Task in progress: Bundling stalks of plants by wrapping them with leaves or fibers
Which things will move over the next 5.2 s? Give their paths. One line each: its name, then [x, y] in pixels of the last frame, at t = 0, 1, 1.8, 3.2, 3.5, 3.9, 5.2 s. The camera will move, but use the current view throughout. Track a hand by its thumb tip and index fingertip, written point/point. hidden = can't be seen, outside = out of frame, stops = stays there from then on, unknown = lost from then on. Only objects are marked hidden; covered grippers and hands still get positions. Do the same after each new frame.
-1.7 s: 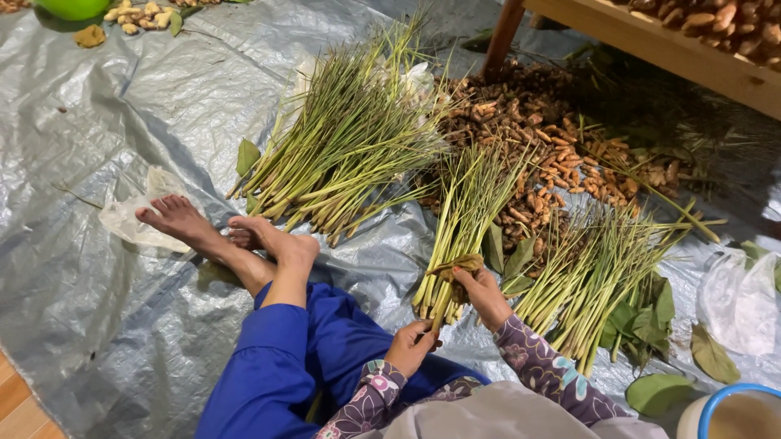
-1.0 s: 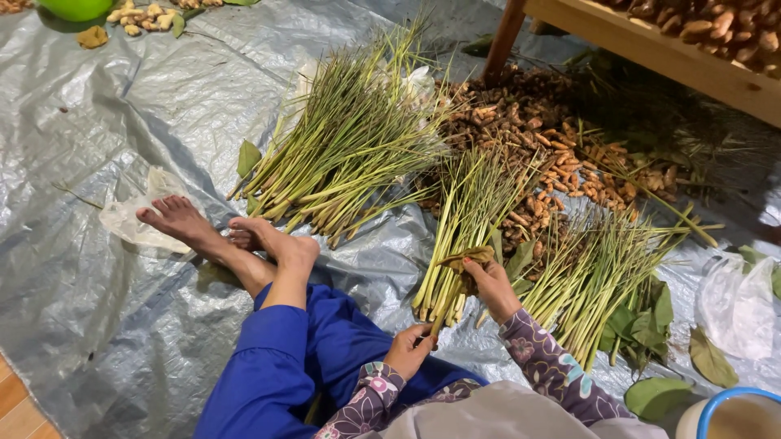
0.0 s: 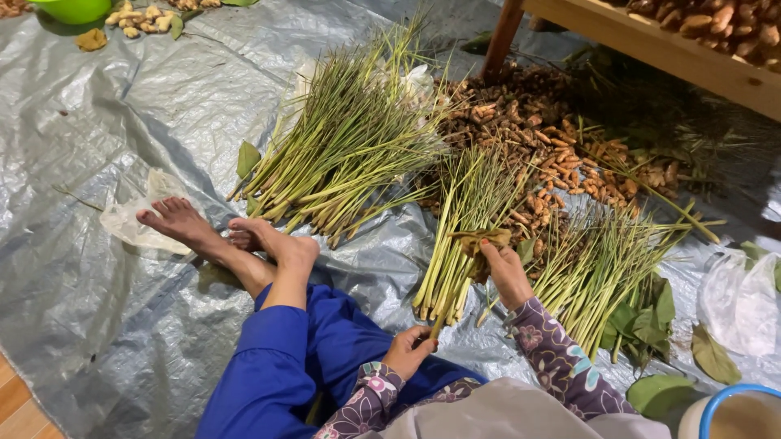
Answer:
brown wiping rag: [483, 243] [455, 272] [473, 258] [459, 270] [455, 276] [458, 266] [483, 233]
lemongrass stalk: [473, 262] [456, 265] [459, 254] [460, 264] [457, 264] [460, 264] [473, 266]
left hand: [435, 342]/[439, 334] [443, 349]/[450, 350] [428, 326]/[437, 327] [443, 344]/[450, 347] [442, 340]/[448, 335] [442, 346]/[446, 353] [445, 358]/[446, 363]
right hand: [483, 243]/[473, 249] [456, 274]/[441, 282] [477, 256]/[460, 260] [457, 270]/[448, 276] [453, 277]/[442, 281] [456, 267]/[446, 272] [483, 231]/[476, 235]

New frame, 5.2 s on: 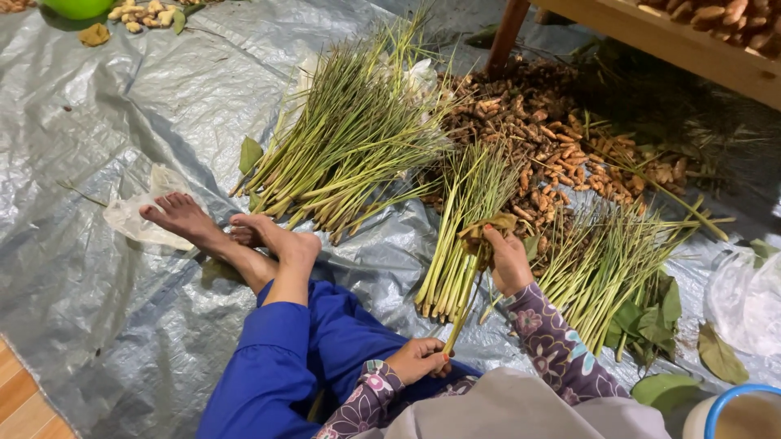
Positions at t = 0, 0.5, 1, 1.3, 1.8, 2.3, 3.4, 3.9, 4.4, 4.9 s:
brown wiping rag: [487, 229] [503, 201] [514, 181] [530, 162] [537, 189] [445, 310] [446, 299] [452, 286] [462, 270] [477, 248]
lemongrass stalk: [477, 263] [482, 267] [482, 267] [483, 267] [457, 254] [462, 248] [459, 264] [465, 263] [471, 264] [474, 269]
left hand: [448, 355]/[449, 361] [448, 356]/[449, 362] [448, 355]/[448, 360] [446, 355]/[448, 358] [435, 332]/[441, 335] [441, 321]/[440, 317] [445, 338]/[444, 336] [449, 346]/[447, 342] [446, 348]/[446, 347] [443, 348]/[443, 347]
right hand: [487, 228]/[480, 232] [502, 199]/[496, 203] [515, 177]/[510, 181] [527, 161]/[523, 162] [537, 186]/[520, 178] [445, 311]/[436, 325] [445, 292]/[437, 308] [453, 279]/[447, 292] [464, 266]/[452, 273] [480, 243]/[470, 246]

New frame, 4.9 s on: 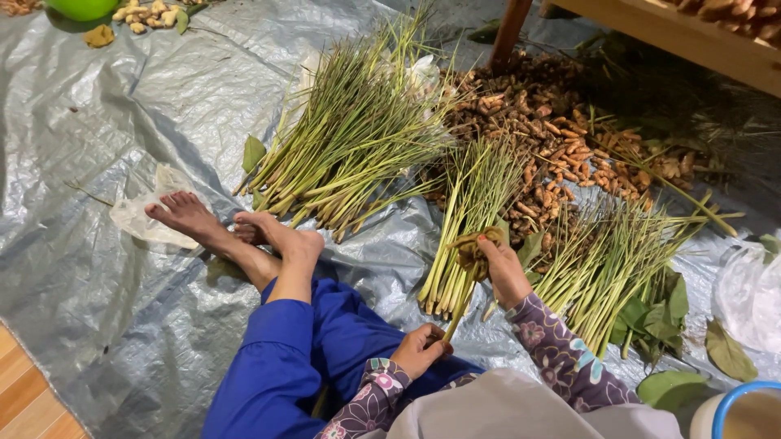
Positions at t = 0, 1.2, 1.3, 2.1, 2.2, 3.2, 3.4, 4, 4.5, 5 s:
brown wiping rag: [480, 244] [503, 187] [505, 183] [570, 129] [557, 152] [448, 299] [453, 292] [485, 243] [510, 203] [571, 194]
lemongrass stalk: [476, 265] [482, 266] [482, 266] [463, 252] [446, 253] [467, 260] [471, 262] [484, 267] [489, 268] [479, 257]
left hand: [445, 344]/[446, 343] [445, 345]/[442, 344] [446, 344]/[442, 344] [438, 335]/[444, 331] [433, 331]/[441, 323] [449, 335]/[458, 333] [451, 342]/[460, 343] [454, 350]/[458, 345] [451, 349]/[453, 351] [449, 340]/[454, 339]
right hand: [482, 238]/[472, 242] [513, 177]/[499, 185] [516, 174]/[503, 178] [570, 140]/[561, 140] [561, 156]/[547, 149] [453, 292]/[446, 306] [460, 283]/[448, 292] [492, 236]/[480, 244] [516, 193]/[505, 200] [582, 198]/[573, 187]

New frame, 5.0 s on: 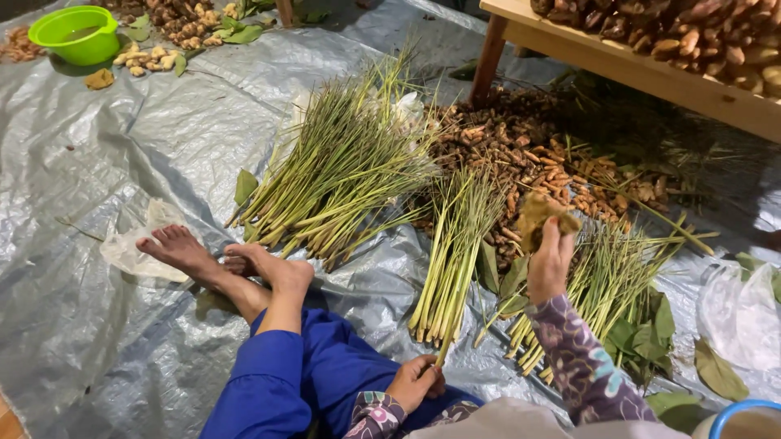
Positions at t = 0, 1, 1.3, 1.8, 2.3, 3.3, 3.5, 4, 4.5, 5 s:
brown wiping rag: [543, 218] [448, 297] [473, 305] [572, 363] [551, 356] [461, 342] [445, 341] [446, 337] [434, 346] [426, 341]
lemongrass stalk: [465, 280] [442, 277] hidden hidden hidden hidden hidden hidden hidden hidden
lemongrass stalk: hidden hidden hidden hidden hidden [499, 309] [465, 290] [441, 282] [440, 276] [439, 266]
left hand: [438, 366]/[444, 364] [426, 359]/[415, 331] [422, 360]/[414, 334] [416, 359]/[409, 336] [415, 360]/[412, 339] [426, 361]/[431, 351] [428, 363]/[432, 353] [427, 361]/[423, 348] stops
right hand: [553, 221]/[545, 211] [445, 296]/[444, 292] [473, 305]/[469, 305] [587, 358]/[590, 358] [542, 351]/[558, 371] [452, 334]/[453, 329] [436, 337]/[434, 334] [444, 327]/[445, 322] [405, 348]/[415, 353] [420, 345]/[413, 341]

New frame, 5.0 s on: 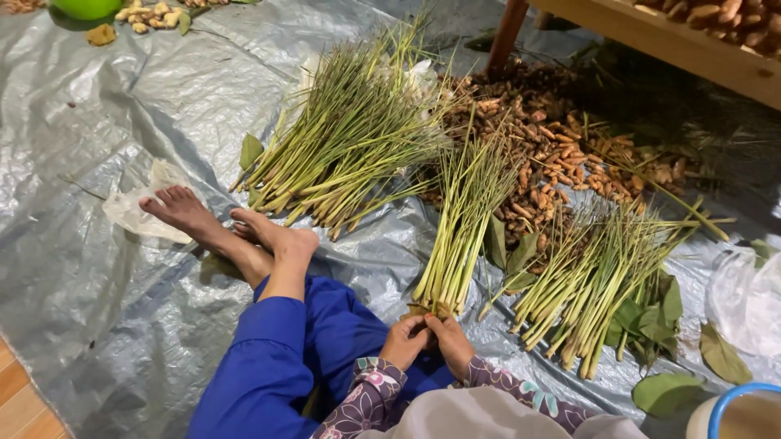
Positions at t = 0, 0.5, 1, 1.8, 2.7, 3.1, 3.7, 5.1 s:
brown wiping rag: [432, 312] [430, 300] [435, 285] [444, 315] [440, 285] [446, 265] [465, 261] [446, 268]
lemongrass stalk: [449, 238] [454, 248] [458, 251] [453, 242] [455, 252] stops
left hand: [432, 327]/[433, 315] [434, 333]/[438, 323] [435, 337]/[438, 331] [435, 319]/[435, 310] [439, 334]/[444, 324] [437, 335]/[442, 328] [435, 337]/[436, 323] [435, 340]/[438, 321]
right hand: [427, 316]/[419, 311] [435, 294]/[426, 297] [446, 276]/[436, 281] [441, 314]/[427, 313] [445, 282]/[439, 282] [451, 261]/[443, 263] [475, 252]/[452, 254] [450, 265]/[438, 273]

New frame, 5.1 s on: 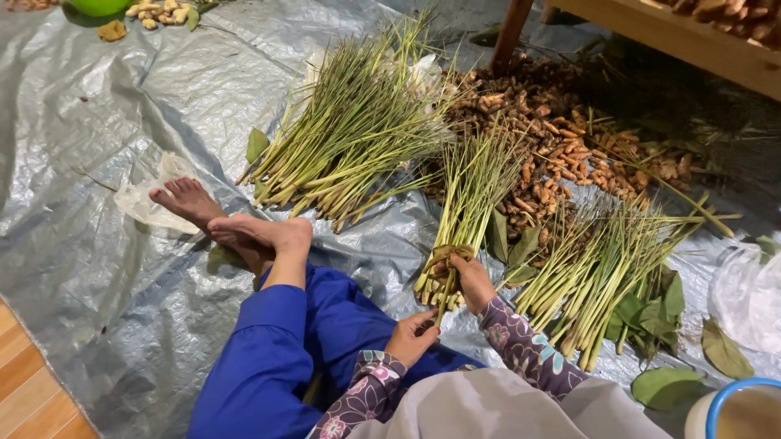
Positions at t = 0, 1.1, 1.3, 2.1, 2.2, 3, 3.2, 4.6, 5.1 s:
brown wiping rag: [449, 257] [455, 235] [458, 236] [462, 224] [465, 223] [437, 295] [435, 296] [455, 256] [438, 280]
lemongrass stalk: [460, 245] [465, 237] [465, 234] [464, 228] [464, 229] [458, 240] [457, 240] [466, 244] [454, 251]
left hand: [437, 328]/[440, 310] [438, 333]/[445, 318] [436, 322]/[440, 314] [431, 320]/[428, 317] [419, 313]/[428, 310] [439, 306]/[443, 294] [435, 313]/[446, 301] [442, 322]/[441, 309] [439, 312]/[442, 306]
right hand: [453, 255]/[441, 262] [464, 229]/[452, 230] [464, 229]/[457, 237] [474, 214]/[467, 215] [475, 213]/[467, 214] [441, 297]/[435, 303] [436, 301]/[428, 298] [458, 253]/[456, 250] [436, 275]/[434, 276]

